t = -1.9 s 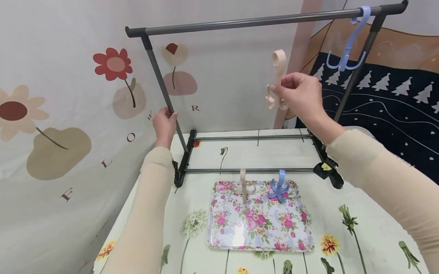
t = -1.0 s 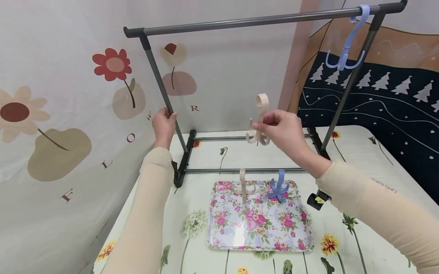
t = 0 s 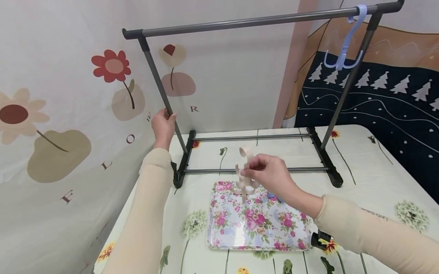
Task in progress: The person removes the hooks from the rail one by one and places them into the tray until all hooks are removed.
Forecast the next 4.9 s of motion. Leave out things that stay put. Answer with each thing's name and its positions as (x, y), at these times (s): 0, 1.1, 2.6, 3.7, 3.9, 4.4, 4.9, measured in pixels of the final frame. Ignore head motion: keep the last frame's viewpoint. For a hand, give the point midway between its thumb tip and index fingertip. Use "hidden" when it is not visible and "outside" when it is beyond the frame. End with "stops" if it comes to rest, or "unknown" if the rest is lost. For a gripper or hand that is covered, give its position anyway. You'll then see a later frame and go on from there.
beige plastic multi-prong hook: (246, 170) (241, 206) (240, 217) stops
right hand: (238, 173) (234, 211) (238, 214) (318, 91) (328, 74) (347, 46) (346, 35)

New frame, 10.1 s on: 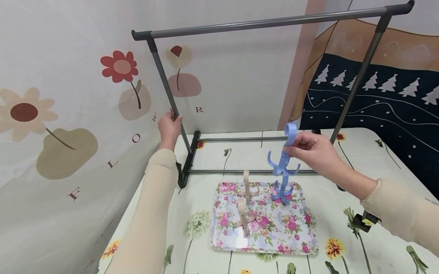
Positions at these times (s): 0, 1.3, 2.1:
blue plastic multi-prong hook: (286, 152) (280, 203) hidden
right hand: (281, 148) (274, 200) unknown

